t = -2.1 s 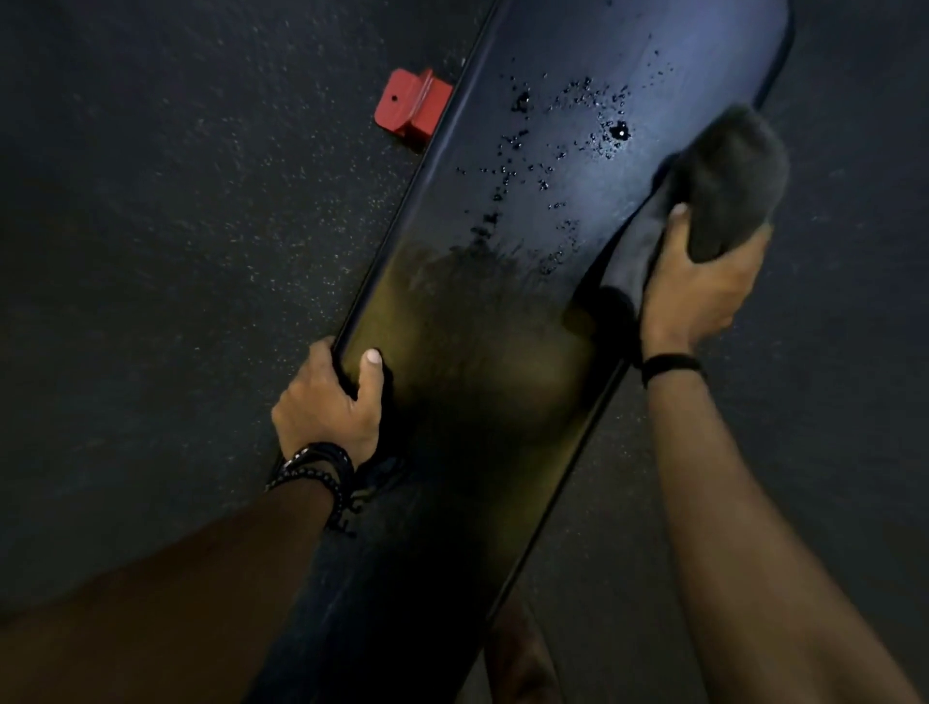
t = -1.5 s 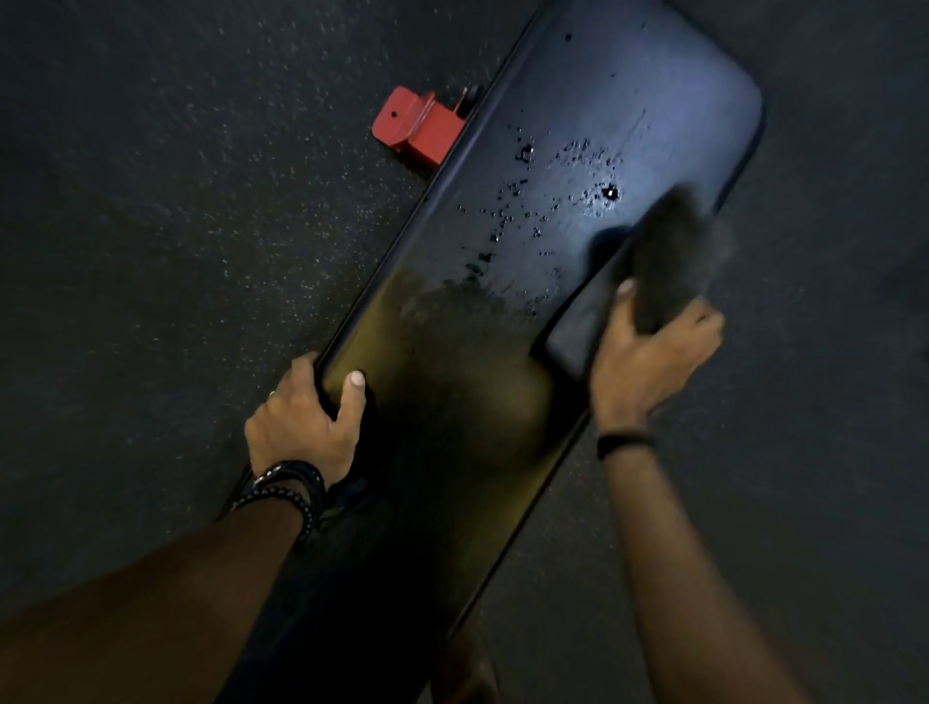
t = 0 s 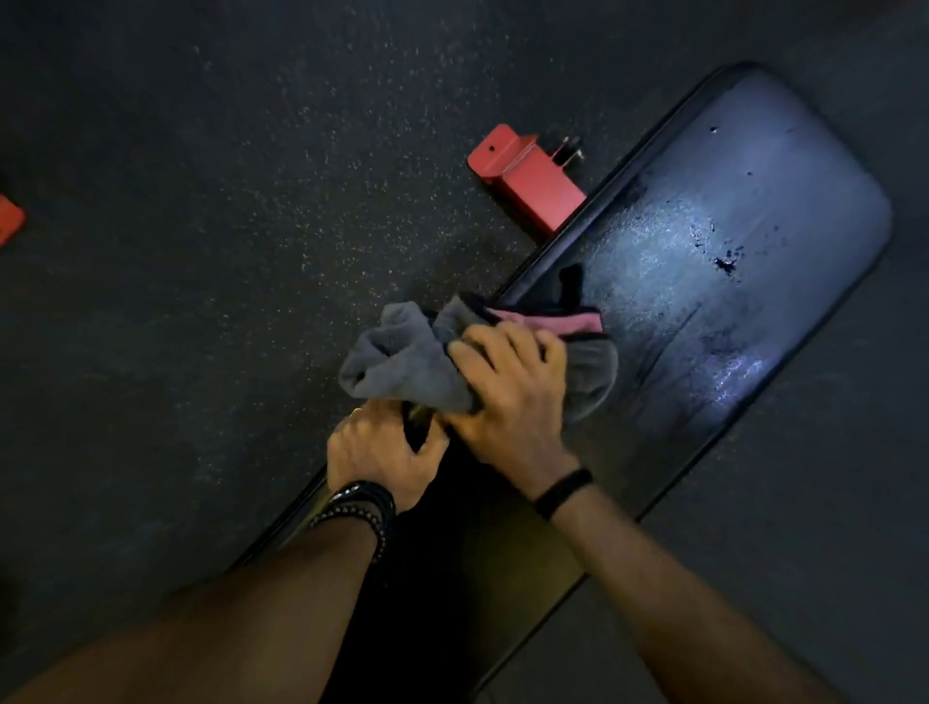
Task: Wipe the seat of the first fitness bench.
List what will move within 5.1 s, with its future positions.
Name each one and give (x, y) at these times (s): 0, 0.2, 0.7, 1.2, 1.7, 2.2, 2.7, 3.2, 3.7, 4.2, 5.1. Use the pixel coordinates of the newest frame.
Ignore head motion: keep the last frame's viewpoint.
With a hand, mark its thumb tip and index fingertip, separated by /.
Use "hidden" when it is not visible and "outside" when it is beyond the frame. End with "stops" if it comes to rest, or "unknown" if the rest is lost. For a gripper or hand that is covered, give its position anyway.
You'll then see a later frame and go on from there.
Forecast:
gray cleaning towel: (457, 360) (566, 187) (584, 177) (688, 243) (710, 323) (682, 381) (676, 386) (679, 362) (738, 339) (812, 322) (755, 374)
left hand: (445, 414)/(404, 410) (448, 408)/(402, 385) (446, 411)/(397, 380) (443, 409)/(398, 389) (442, 407)/(392, 384) (448, 410)/(394, 380) (563, 339)/(512, 269) (604, 302)/(570, 224) (610, 293)/(566, 220) (612, 295)/(565, 223) (608, 298)/(561, 227)
right hand: (443, 378)/(461, 349) (540, 193)/(572, 183) (548, 192)/(594, 168) (653, 248)/(705, 244) (679, 329)/(727, 330) (647, 375)/(706, 383) (656, 378)/(695, 391) (659, 367)/(716, 340) (717, 345)/(770, 337) (784, 303)/(825, 329) (713, 361)/(780, 383)

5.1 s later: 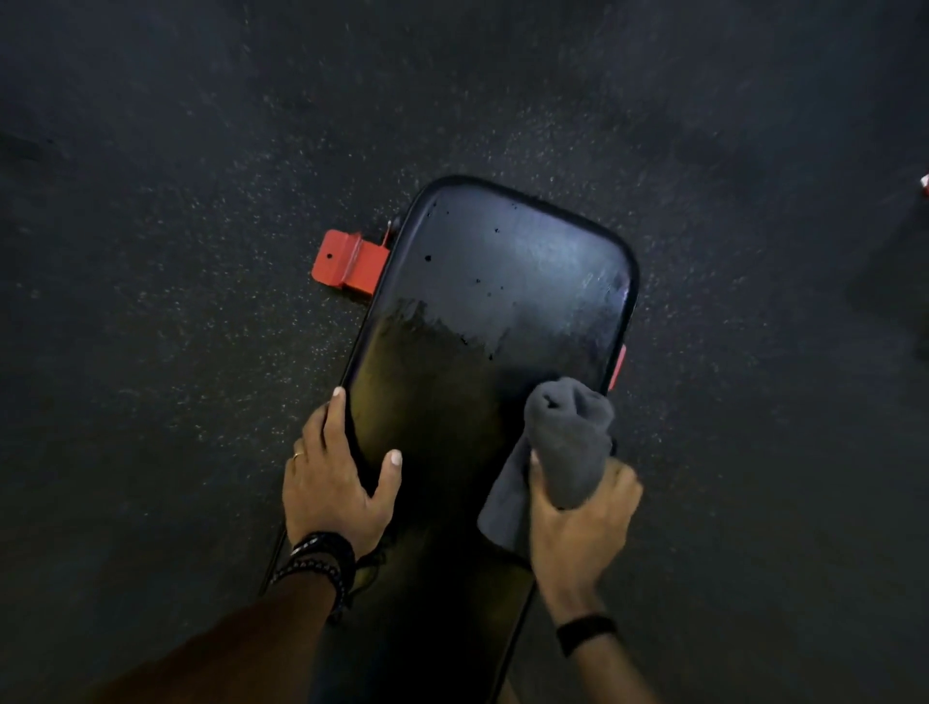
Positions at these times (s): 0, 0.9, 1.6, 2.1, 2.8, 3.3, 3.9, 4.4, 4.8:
gray cleaning towel: (559, 453) (374, 342) (383, 188) (392, 270) (551, 309) (420, 178) (453, 161) (620, 334) (630, 346)
left hand: (397, 444)/(338, 389) (398, 447)/(341, 393) (398, 443)/(342, 386) (395, 446)/(340, 390) (398, 441)/(340, 386) (468, 357)/(435, 283) (462, 360)/(432, 289) (460, 364)/(428, 291) (467, 362)/(434, 291)
right hand: (519, 454)/(582, 453) (368, 362)/(376, 316) (361, 210)/(395, 197) (384, 298)/(402, 257) (537, 326)/(566, 286) (405, 195)/(420, 152) (441, 183)/(461, 145) (593, 319)/(626, 331) (601, 338)/(629, 351)

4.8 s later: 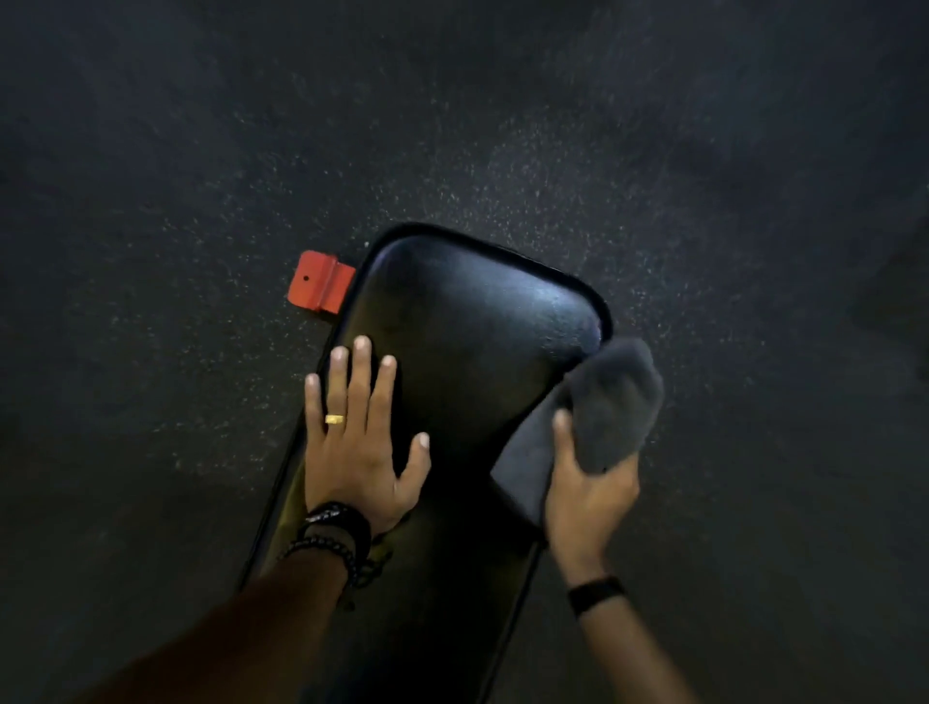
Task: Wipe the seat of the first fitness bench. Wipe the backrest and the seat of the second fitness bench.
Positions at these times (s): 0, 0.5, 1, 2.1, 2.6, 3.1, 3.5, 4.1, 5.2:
gray cleaning towel: (592, 418) (323, 266) (292, 333) hidden hidden hidden hidden hidden hidden
left hand: (418, 433)/(382, 357) (412, 429)/(374, 366) (410, 451)/(381, 408) outside unknown
right hand: (558, 414)/(594, 418) (280, 306)/(310, 261) (268, 382)/(308, 321) unknown

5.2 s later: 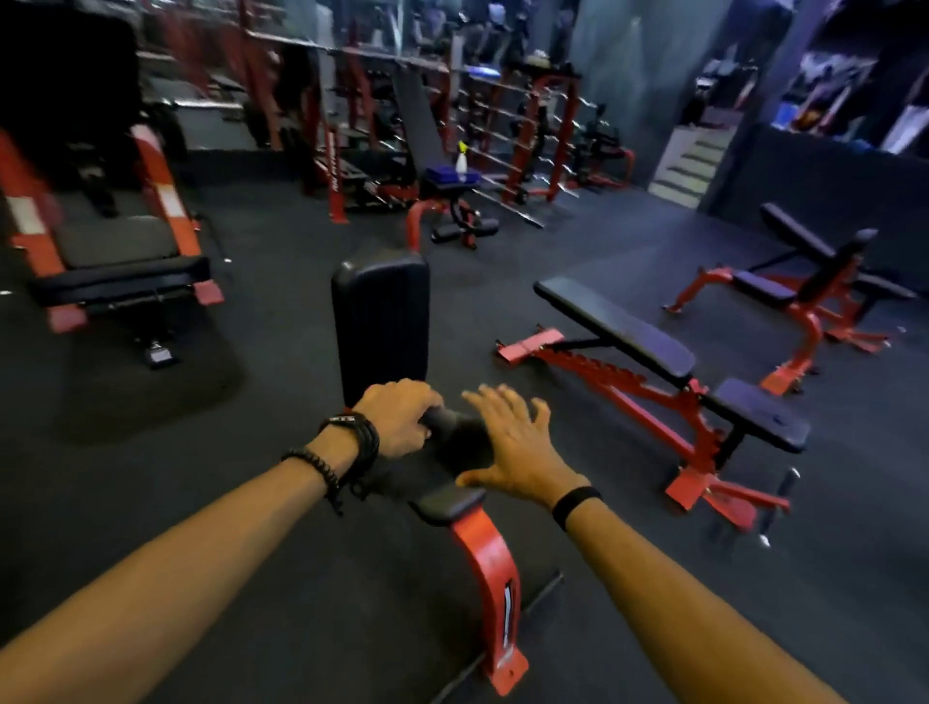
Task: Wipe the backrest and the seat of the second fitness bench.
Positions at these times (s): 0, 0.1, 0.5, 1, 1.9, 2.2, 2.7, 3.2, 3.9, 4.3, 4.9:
gray cleaning towel: (454, 443) (418, 418) (373, 332) (354, 257) (388, 247) (389, 250) (387, 247) (378, 242) (419, 278) (424, 304) (429, 292)
left hand: (426, 422)/(440, 411) (417, 382)/(427, 375) (339, 313)/(337, 300) (322, 234)/(316, 231) (324, 227)/(314, 228) (327, 222)/(322, 225) (329, 228)/(332, 235) (339, 221)/(343, 228) (400, 252)/(401, 230) (411, 252)/(418, 239) (417, 254)/(425, 249)
right hand: (457, 474)/(467, 388) (457, 424)/(458, 376) (417, 302)/(412, 288) (404, 231)/(398, 213) (366, 229)/(378, 245) (377, 227)/(384, 243) (372, 229)/(381, 244) (350, 231)/(367, 245) (426, 256)/(421, 270) (426, 282)/(423, 291) (427, 282)/(424, 291)

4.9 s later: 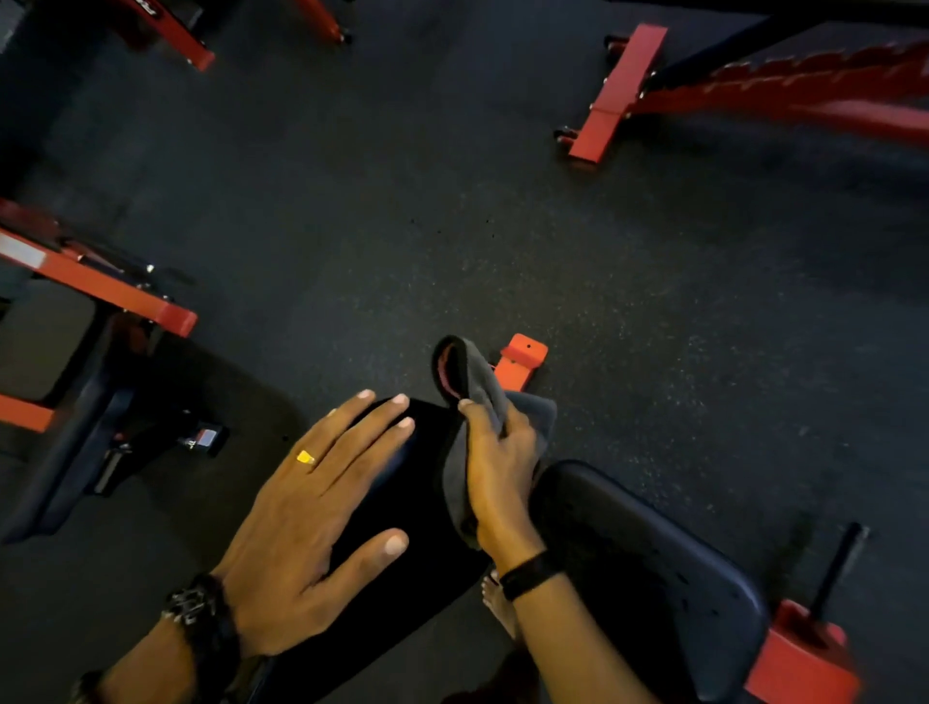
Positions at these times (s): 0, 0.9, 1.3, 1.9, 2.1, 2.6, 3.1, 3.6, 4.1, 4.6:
gray cleaning towel: (486, 414) (523, 431) (520, 435) (528, 435) (550, 457) (546, 472) (527, 516) (496, 548) (482, 573) (491, 567)
left hand: (409, 516)/(413, 412) (432, 517)/(437, 440) (429, 515)/(433, 448) (435, 523)/(445, 451) (419, 532)/(421, 426) (427, 535)/(432, 455) (402, 559)/(437, 467) (394, 568)/(434, 467) (396, 530)/(432, 461) (397, 523)/(429, 459)
right hand: (466, 395)/(469, 401) (503, 410)/(533, 388) (518, 412)/(513, 389) (527, 415)/(534, 409) (546, 431)/(556, 437) (551, 459)/(564, 467) (522, 499)/(547, 491) (486, 548)/(520, 526) (467, 582)/(509, 555) (485, 559)/(520, 541)

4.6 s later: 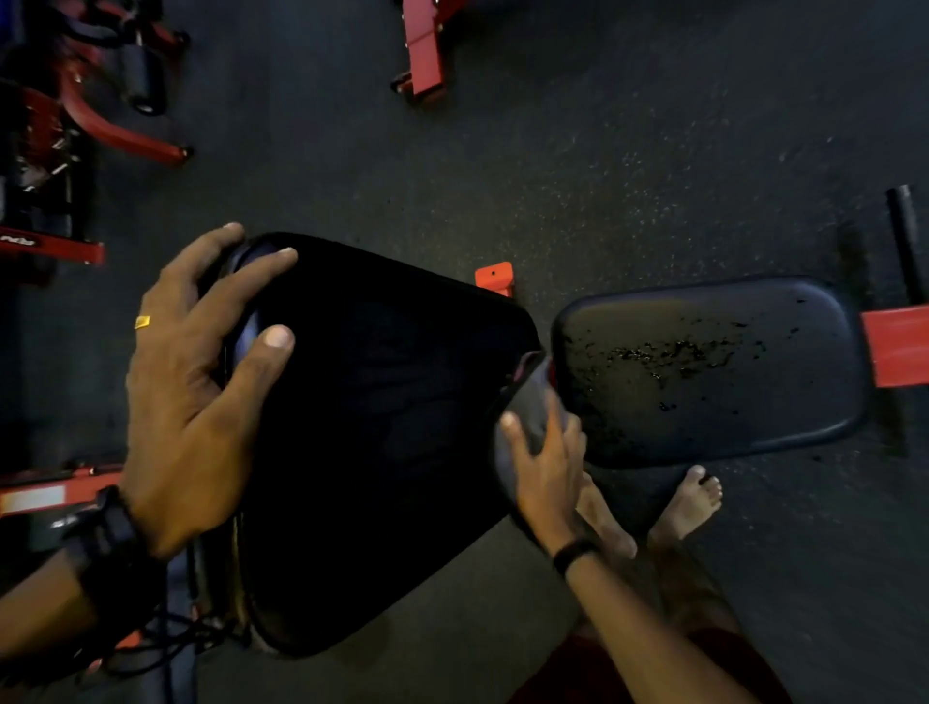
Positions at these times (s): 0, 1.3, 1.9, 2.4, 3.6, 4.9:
gray cleaning towel: (527, 421) (484, 419) (521, 431) (539, 416) (336, 476) (328, 313)
left hand: (276, 324)/(284, 254) (287, 330)/(285, 255) (286, 323)/(286, 248) (286, 329)/(285, 249) (101, 292)/(218, 235) (68, 293)/(225, 241)
right hand: (511, 411)/(544, 384) (462, 430)/(493, 388) (508, 417)/(538, 394) (540, 392)/(566, 389) (290, 489)/(331, 416) (261, 285)/(317, 225)

